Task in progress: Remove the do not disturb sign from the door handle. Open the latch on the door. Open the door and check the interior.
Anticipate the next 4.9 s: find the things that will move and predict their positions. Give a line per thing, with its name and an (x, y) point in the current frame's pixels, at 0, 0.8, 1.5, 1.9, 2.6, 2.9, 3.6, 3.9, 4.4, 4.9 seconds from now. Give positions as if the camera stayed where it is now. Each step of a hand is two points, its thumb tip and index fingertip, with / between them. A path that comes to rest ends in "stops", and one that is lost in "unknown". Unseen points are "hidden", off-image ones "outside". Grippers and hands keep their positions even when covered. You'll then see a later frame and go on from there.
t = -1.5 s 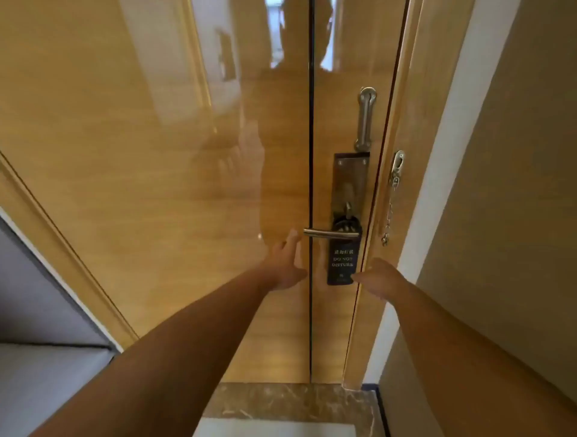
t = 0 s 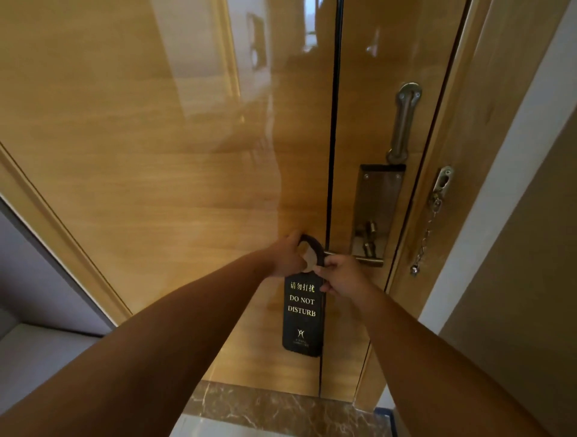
black do not disturb sign: (304, 305) (442, 369) (424, 355) (442, 387) outside outside outside outside outside hidden
glossy wooden door with lever handle: (239, 189) (285, 201) (284, 217) (268, 222) (108, 393) outside outside outside outside outside
left hand: (301, 266)/(304, 232) (388, 255)/(367, 271) (388, 271)/(367, 291) (391, 345)/(358, 346) outside outside unknown
right hand: (314, 266)/(313, 268) (433, 304)/(427, 321) (421, 293)/(411, 306) (431, 304)/(414, 327) outside outside outside outside outside unknown

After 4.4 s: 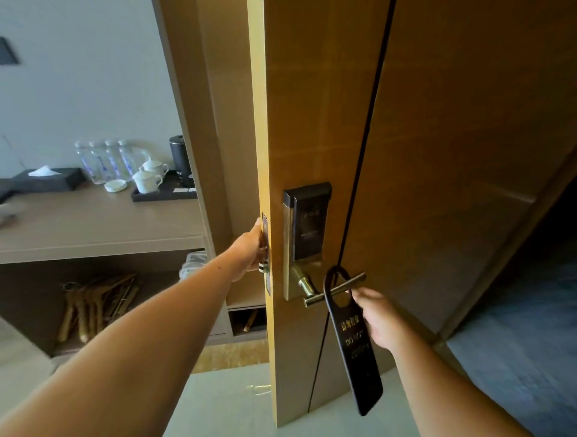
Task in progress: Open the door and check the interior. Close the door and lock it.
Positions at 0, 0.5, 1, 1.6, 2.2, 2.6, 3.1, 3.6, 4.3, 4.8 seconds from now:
black do not disturb sign: (353, 342) (301, 336) (324, 340) (413, 418) hidden hidden hidden hidden hidden hidden
glossy wooden door with lever handle: (383, 189) (384, 191) (400, 197) (463, 253) outside outside outside outside outside outside
left hand: (262, 222)/(275, 240) (261, 221)/(275, 238) (285, 255)/(286, 269) (359, 344)/(356, 323) outside/(519, 429) outside outside outside outside outside
right hand: (350, 293)/(341, 298) (307, 312)/(312, 310) (338, 332)/(344, 323) (452, 430)/(453, 423) outside outside outside outside outside outside

